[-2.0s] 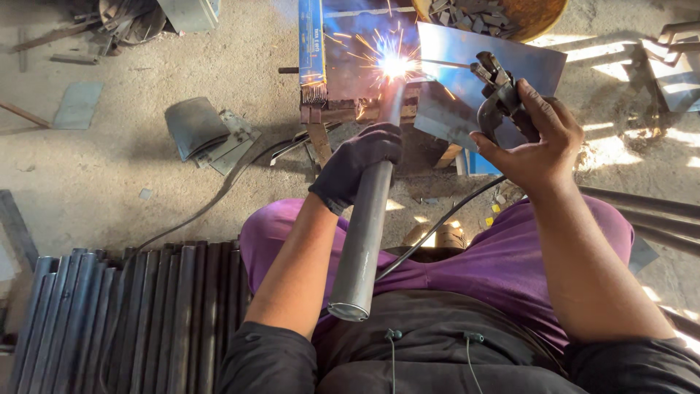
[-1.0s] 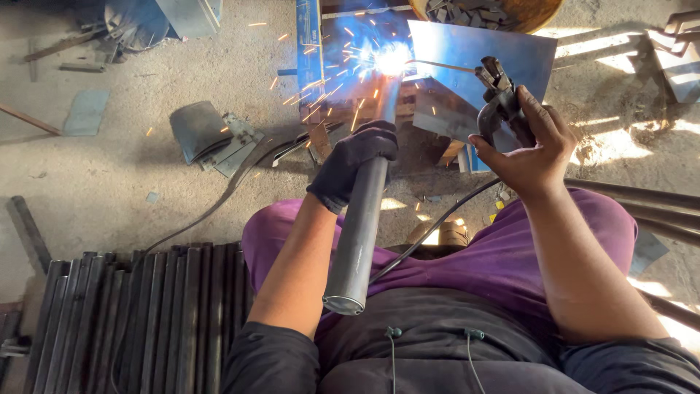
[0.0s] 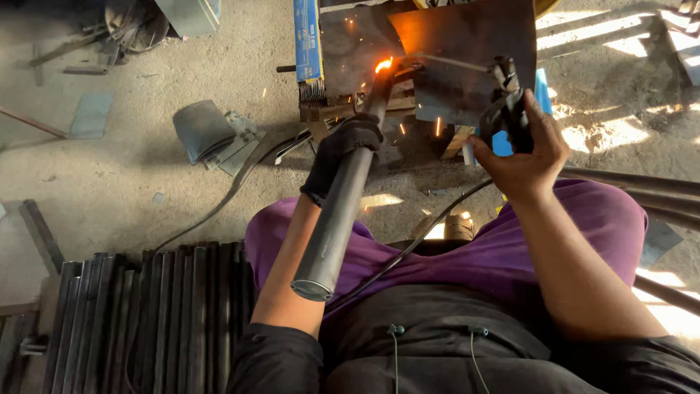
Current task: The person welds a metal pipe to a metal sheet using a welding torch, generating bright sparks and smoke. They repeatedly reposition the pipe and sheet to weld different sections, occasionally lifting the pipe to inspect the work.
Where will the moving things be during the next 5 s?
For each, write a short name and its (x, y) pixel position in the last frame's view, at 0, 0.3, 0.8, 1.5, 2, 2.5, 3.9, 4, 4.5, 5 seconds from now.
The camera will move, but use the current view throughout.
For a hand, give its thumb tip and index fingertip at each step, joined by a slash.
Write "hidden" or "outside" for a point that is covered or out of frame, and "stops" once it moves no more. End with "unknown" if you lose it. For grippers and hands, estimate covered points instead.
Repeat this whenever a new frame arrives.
steel pipe with welded sheet blade (hoe): (369, 123) (367, 123) (363, 125) (362, 122) (363, 122) (361, 120) outside outside outside outside
welding electrode holder with rod and cable: (510, 108) (497, 110) (492, 113) (484, 126) (482, 136) (481, 140) (658, 237) (664, 240) outside outside
left hand: (362, 140)/(379, 140) (366, 146)/(373, 143) (372, 153)/(371, 147) (366, 143)/(368, 137) (369, 148)/(369, 134) (367, 149)/(369, 129) outside outside (551, 154)/(543, 149) (605, 194)/(602, 188)
right hand: (475, 138)/(524, 96) (465, 138)/(514, 97) (461, 141)/(508, 99) (457, 151)/(501, 113) (456, 160)/(496, 128) (454, 163)/(494, 133) (667, 223)/(665, 224) (678, 229)/(671, 232) outside outside

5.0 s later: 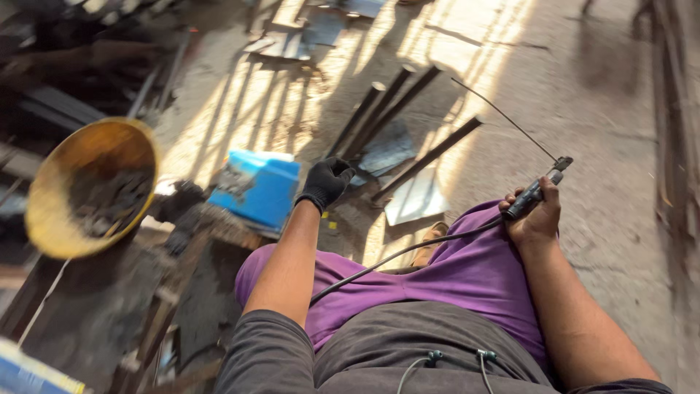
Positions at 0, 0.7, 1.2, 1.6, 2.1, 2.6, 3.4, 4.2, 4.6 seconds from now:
steel pipe with welded sheet blade (hoe): (413, 172) (413, 172) (377, 162) (327, 154) (121, 320) outside outside outside outside
welding electrode holder with rod and cable: (534, 193) (572, 197) (543, 175) (498, 174) (434, 169) (319, 229) (189, 295) (194, 298) (194, 300)
left hand: (352, 173)/(347, 170) (442, 118)/(453, 94) (399, 155)/(396, 153) (311, 124)/(304, 124) (53, 304)/(20, 321) outside outside outside outside
right hand: (547, 180)/(534, 184) (586, 189)/(578, 187) (554, 167)/(542, 173) (511, 168)/(499, 160) (451, 167)/(425, 156) (322, 252)/(308, 218) (216, 325)/(180, 282) stops

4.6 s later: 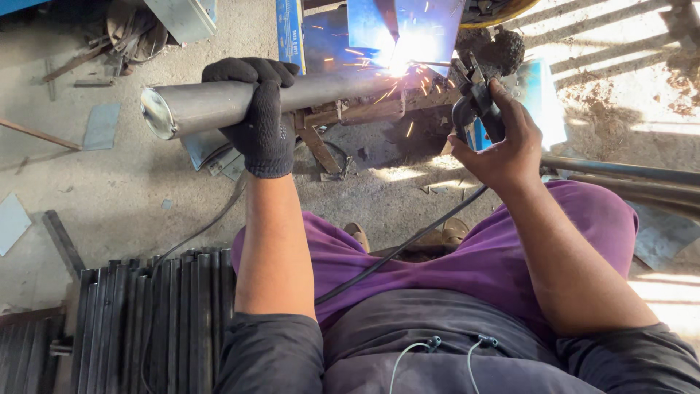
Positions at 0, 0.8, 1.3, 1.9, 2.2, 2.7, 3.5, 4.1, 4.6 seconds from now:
steel pipe with welded sheet blade (hoe): (328, 88) (335, 79) (337, 66) (337, 57) (337, 54) (338, 53) (341, 47) stops
welding electrode holder with rod and cable: (477, 102) (470, 108) (465, 111) (465, 118) (463, 121) (464, 130) (457, 148) (455, 152) (453, 154)
left hand: (277, 82)/(247, 73) (322, 69)/(297, 56) (329, 43)/(304, 37) (323, 25)/(304, 27) (321, 20)/(305, 20) (323, 18)/(307, 17) (320, 5)/outside (314, 2)/outside (314, 3)/outside
right hand: (453, 137)/(494, 82) (445, 142)/(486, 87) (446, 147)/(484, 95) (444, 149)/(481, 101) (443, 154)/(477, 105) (442, 159)/(480, 114) (437, 170)/(463, 139) (435, 176)/(462, 142) (432, 177)/(457, 140)

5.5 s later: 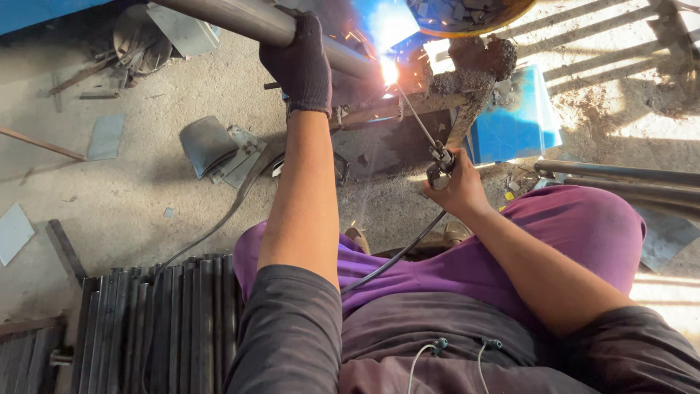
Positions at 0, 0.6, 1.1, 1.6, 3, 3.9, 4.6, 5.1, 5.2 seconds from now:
steel pipe with welded sheet blade (hoe): (336, 56) (335, 55) (336, 55) (336, 57) (323, 78) (321, 76) (343, 113) (412, 157) (415, 154)
welding electrode holder with rod and cable: (442, 164) (440, 165) (443, 167) (443, 168) (460, 142) (458, 137) (527, 105) (484, 114) (484, 119)
left hand: (309, 14)/(295, 11) (309, 14)/(295, 7) (311, 14)/(299, 14) (310, 17)/(300, 14) (277, 65)/(259, 55) (276, 59)/(259, 53) (362, 113)/(351, 106) (426, 222)/(428, 221) (428, 223)/(431, 224)
right hand: (424, 184)/(447, 154) (424, 185)/(448, 157) (425, 186)/(446, 158) (426, 187)/(447, 159) (439, 167)/(469, 121) (438, 163)/(469, 117) (488, 139)/(546, 87) (468, 151)/(503, 92) (463, 151)/(495, 96)

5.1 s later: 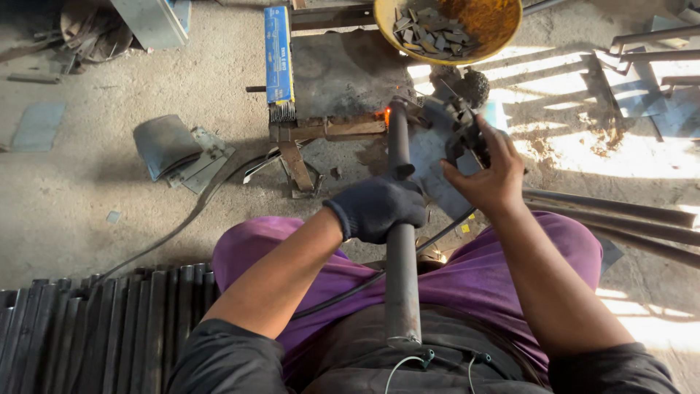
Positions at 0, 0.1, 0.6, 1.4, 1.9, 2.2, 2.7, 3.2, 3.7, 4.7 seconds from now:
steel pipe with welded sheet blade (hoe): (399, 164) (401, 162) (398, 160) (394, 153) (393, 155) (394, 155) (392, 155) (388, 155) (386, 151) (378, 150)
welding electrode holder with rod and cable: (463, 131) (463, 136) (456, 141) (450, 146) (450, 146) (450, 145) (451, 148) stops
left hand: (407, 227)/(411, 226) (409, 229)/(412, 229) (404, 226)/(411, 221) (402, 222)/(413, 210) (403, 220)/(412, 214) (401, 224)/(411, 216) (399, 223)/(409, 214) (394, 223)/(405, 209) (390, 216)/(396, 204) (385, 208)/(386, 198)
right hand: (446, 164)/(481, 114) (441, 164)/(474, 117) (439, 164)/(468, 120) (438, 169)/(462, 127) stops

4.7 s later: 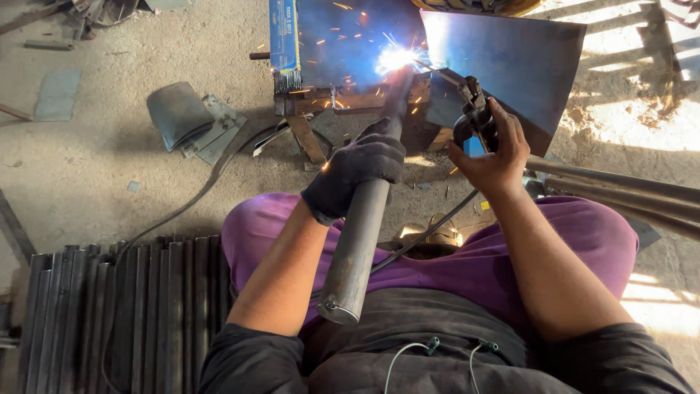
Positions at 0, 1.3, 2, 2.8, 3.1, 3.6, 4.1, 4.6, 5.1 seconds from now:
steel pipe with welded sheet blade (hoe): (389, 123) (386, 122) (382, 120) (380, 120) (379, 119) (383, 119) (390, 121) (397, 128) (401, 132)
welding electrode holder with rod and cable: (478, 115) (479, 117) (482, 118) (475, 121) (476, 122) (480, 117) (473, 118) (497, 110) (486, 110)
left hand: (395, 187)/(396, 177) (390, 188)/(387, 176) (384, 181)/(381, 170) (381, 182)/(377, 169) (379, 174)/(377, 168) (391, 180)/(385, 174) (391, 191)/(393, 185) (402, 204)/(407, 201) (404, 212)/(410, 208)
right hand: (455, 139)/(491, 99) (451, 144)/(493, 103) (453, 142)/(495, 104) (448, 146)/(489, 109) (449, 146)/(488, 109) (452, 141)/(494, 104) (446, 143)/(484, 108) (466, 137)/(513, 96) (459, 137)/(501, 94)

